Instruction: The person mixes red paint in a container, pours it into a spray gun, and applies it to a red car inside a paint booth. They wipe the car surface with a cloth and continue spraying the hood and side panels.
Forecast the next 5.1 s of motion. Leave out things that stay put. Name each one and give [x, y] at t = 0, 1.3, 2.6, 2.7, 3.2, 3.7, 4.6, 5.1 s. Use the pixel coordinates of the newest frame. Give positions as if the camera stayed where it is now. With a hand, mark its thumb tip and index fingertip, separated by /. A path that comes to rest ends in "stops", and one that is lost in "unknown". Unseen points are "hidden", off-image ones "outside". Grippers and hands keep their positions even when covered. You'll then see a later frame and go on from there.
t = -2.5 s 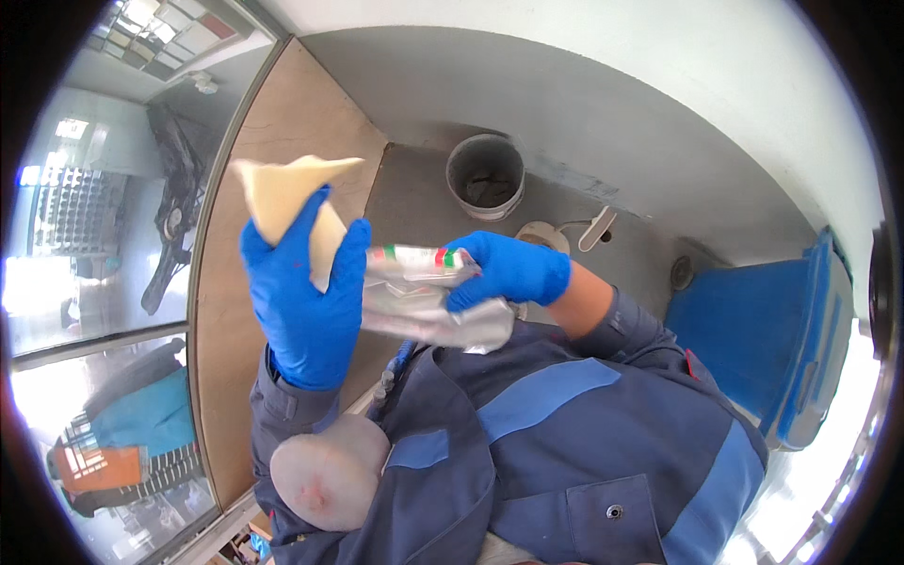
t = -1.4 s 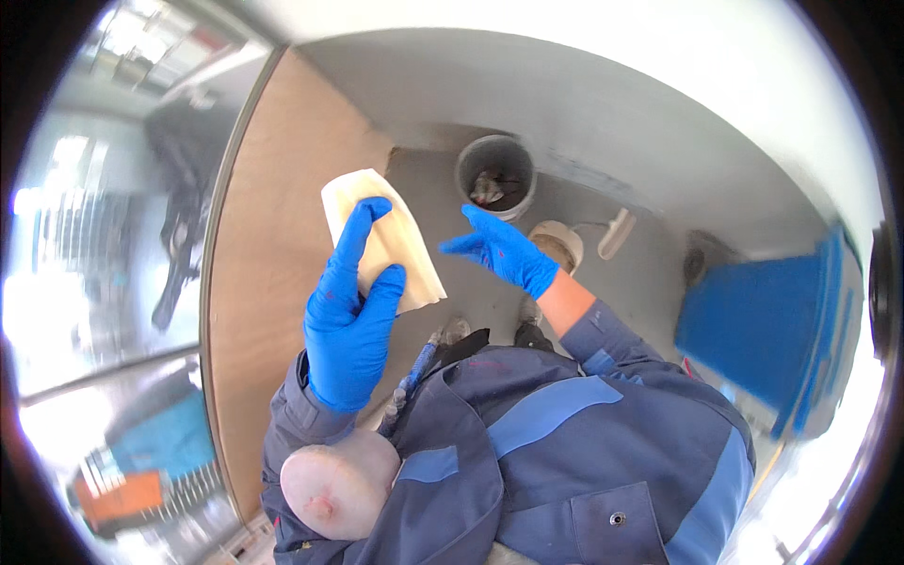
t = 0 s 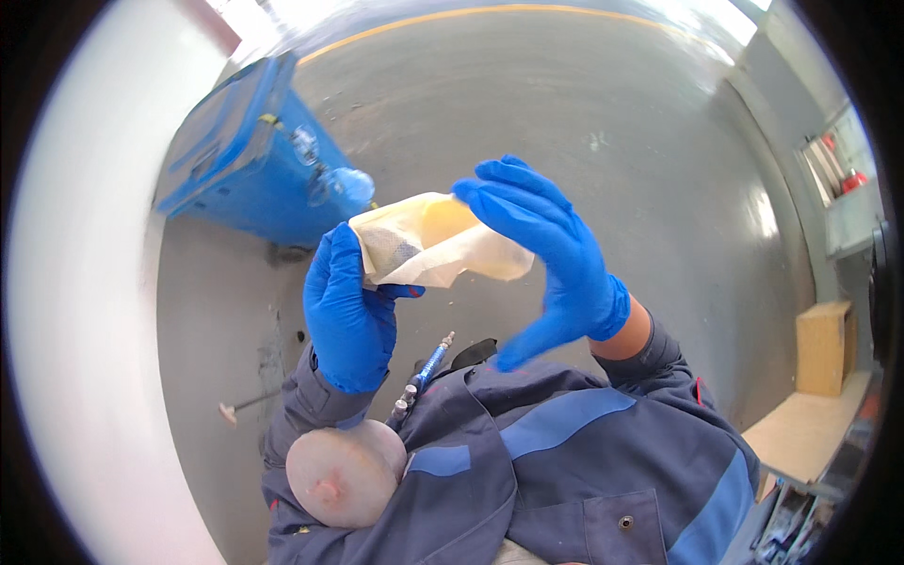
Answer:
cream tack cloth: [435, 240] [732, 67] hidden hidden hidden hidden hidden hidden
blue spray gun with paint cup: [367, 455] [691, 23] [833, 126] [834, 132] [858, 176] hidden hidden hidden
left hand: [330, 242]/[367, 222] [725, 35]/[729, 49] [853, 153]/[854, 164] [854, 158]/[854, 169] unknown
right hand: [493, 284]/[479, 219] [754, 103]/[745, 92] [845, 160]/[853, 156] unknown

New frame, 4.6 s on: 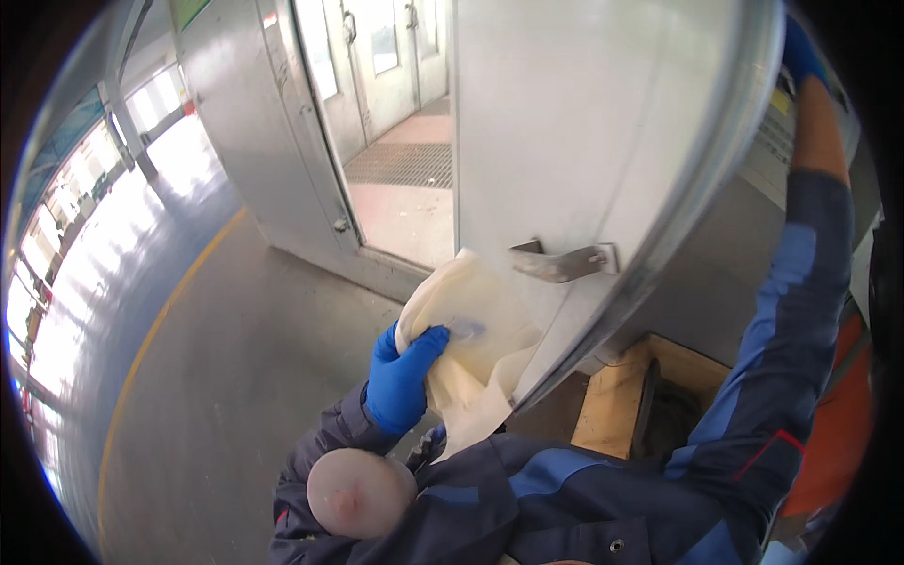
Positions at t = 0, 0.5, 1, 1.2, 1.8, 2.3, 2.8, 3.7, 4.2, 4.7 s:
cream tack cloth: [470, 346] [331, 336] [391, 205] [416, 169] [444, 99] [498, 47] [550, 40] [564, 24] [625, 48] [726, 98]
blue spray gun with paint cup: [379, 484] [242, 408] [295, 222] [327, 175] [396, 97] [465, 35] [555, 38] [573, 29] [607, 39] [706, 114]
grey metal booth door: [593, 169] [491, 206] [581, 217] [589, 196] [534, 283] [429, 53] [423, 31] [454, 31] [454, 31] hidden
left hand: [437, 335]/[445, 311] [311, 310]/[322, 301] [384, 190]/[396, 195] [416, 154]/[429, 163] [452, 93]/[460, 100] [509, 43]/[513, 52] [563, 39]/[561, 48] [575, 22]/[575, 29] [633, 48]/[637, 55] [720, 90]/[728, 98]

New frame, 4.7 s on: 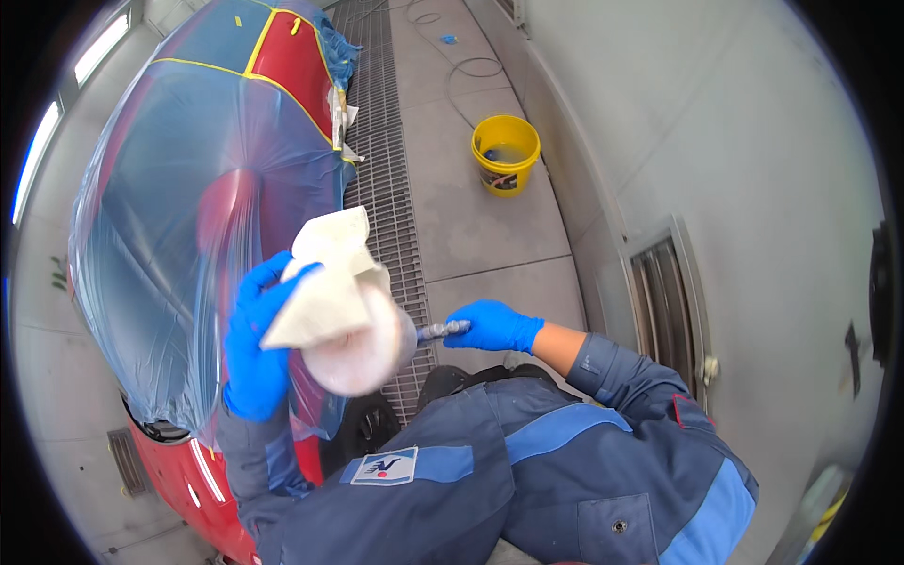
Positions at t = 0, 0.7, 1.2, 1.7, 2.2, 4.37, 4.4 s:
cream tack cloth: [328, 280] [339, 20] [357, 85] [377, 136] [371, 110] outside outside
blue spray gun with paint cup: [384, 339] [353, 66] [371, 91] [391, 140] [388, 113] outside outside
grey air hose: [459, 78] [459, 78] [459, 78] [461, 107] [448, 76] outside outside
left hand: [302, 309]/[306, 265] [335, 48]/[336, 10] [364, 99]/[355, 78] [386, 143]/[371, 130] [379, 118]/[367, 105] outside outside
right hand: [447, 346]/[449, 337] [385, 99]/[392, 99] [445, 123]/[447, 124] [490, 151]/[491, 153] [464, 140]/[463, 142] [354, 27]/[364, 29] [355, 28]/[365, 30]

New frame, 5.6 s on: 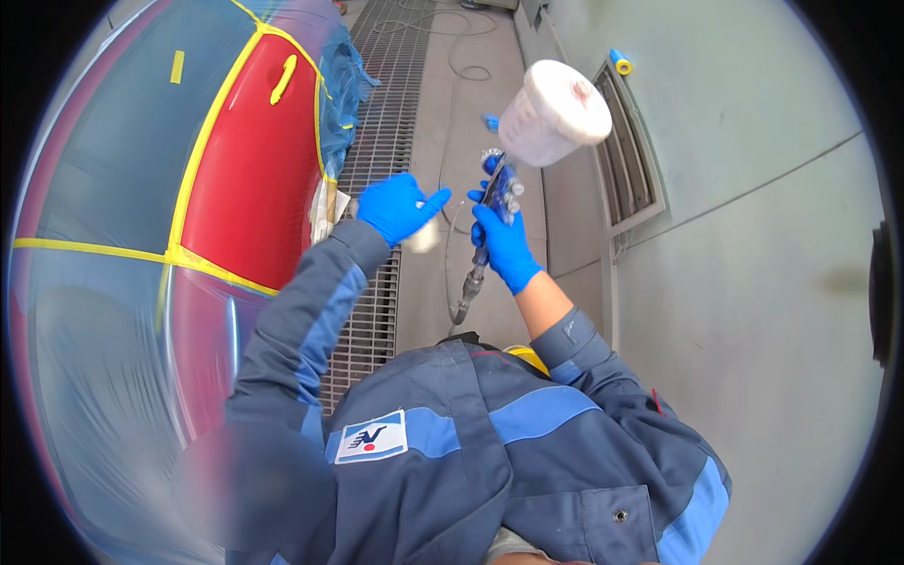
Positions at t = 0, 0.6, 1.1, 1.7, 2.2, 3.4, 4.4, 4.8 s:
cream tack cloth: [421, 234] [416, 217] [419, 218] [416, 225] hidden [409, 181] [427, 188] [468, 212]
blue spray gun with paint cup: [520, 148] [500, 160] [500, 156] [494, 157] [476, 154] [470, 142] [500, 97] [546, 82]
grey air hose: [449, 233] [464, 317] [457, 314] [462, 319] [512, 223] [507, 201] [452, 168] [440, 150]
left hand: [441, 193]/[414, 199] [498, 207]/[485, 207] [494, 202]/[485, 205] [494, 203]/[479, 206] [491, 187]/[462, 195] [491, 171]/[465, 183] [461, 149]/[452, 156] [495, 173]/[506, 180]
right hand: [473, 209]/[481, 190] [476, 209]/[472, 198] [449, 206]/[451, 197] [460, 205]/[467, 197] [465, 199]/[471, 194] [468, 187]/[461, 185] [469, 131]/[473, 133] [508, 104]/[507, 107]

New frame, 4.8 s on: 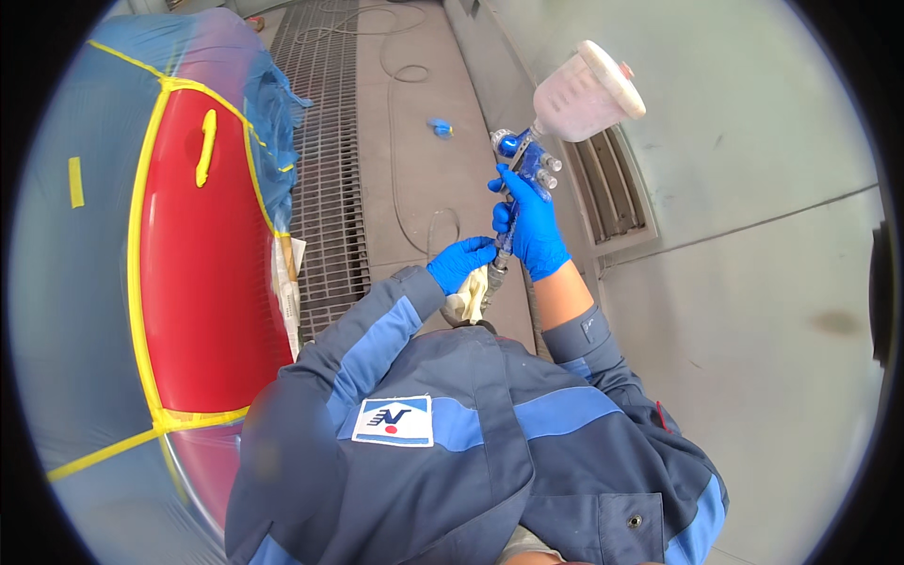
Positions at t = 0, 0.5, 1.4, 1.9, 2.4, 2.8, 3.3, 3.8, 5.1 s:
cream tack cloth: [468, 295] [485, 295] [496, 281] [491, 281] [485, 279] [435, 177] [448, 202] [421, 246] [379, 208]
blue spray gun with paint cup: [544, 130] [563, 126] [542, 118] [536, 120] [539, 125] [545, 123] [514, 91] [446, 104] [461, 79]
grey air hose: [428, 237] [422, 228] [427, 221] [426, 219] [426, 219] [442, 252] [465, 282] [490, 280] [438, 238]
left hand: [491, 247]/[501, 247] [510, 247]/[521, 247] [517, 240]/[528, 241] [514, 241]/[524, 239] [505, 240]/[518, 240] [416, 174]/[427, 163] [422, 211]/[429, 181] [380, 251]/[393, 242] [337, 212]/[337, 193]
right hand: [506, 172]/[500, 168] [523, 166]/[516, 163] [510, 166]/[507, 166] [506, 170]/[503, 171] [509, 172]/[504, 173] [502, 172]/[502, 161] [478, 179]/[466, 148] [458, 206]/[424, 176] [414, 163]/[410, 115]

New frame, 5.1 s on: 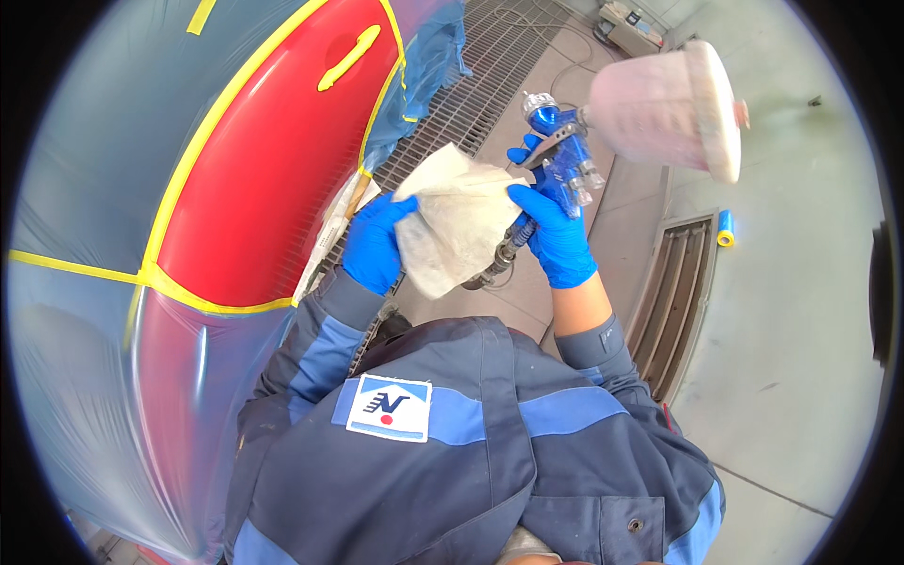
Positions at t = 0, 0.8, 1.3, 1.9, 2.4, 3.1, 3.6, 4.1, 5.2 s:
cream tack cloth: [455, 219] [543, 311] [542, 326] [221, 344] [277, 267] [317, 128] [406, 31] [309, 148] [342, 67]
blue spray gun with paint cup: [600, 127] [627, 197] [622, 200] [593, 207] [590, 202] [592, 125] [604, 90] [585, 103] [597, 129]
grey air hose: [497, 282] [531, 337] [548, 367] [552, 334] [576, 309] [561, 174] [561, 132] [550, 177] [551, 156]
left hand: [411, 200]/[423, 183] [539, 273]/[521, 277] [530, 260]/[518, 210] [223, 379]/[201, 374] [340, 258]/[298, 235] [362, 126]/[347, 85] [428, 28]/[417, 3] [347, 134]/[322, 105] [376, 72]/[369, 46]
right hand: [513, 191]/[532, 141] [571, 280]/[572, 222] [574, 289]/[566, 234] [563, 271]/[544, 243] [577, 272]/[544, 231] [588, 165]/[553, 143] [602, 117]/[567, 107] [590, 152]/[548, 134] [591, 159]/[562, 133]

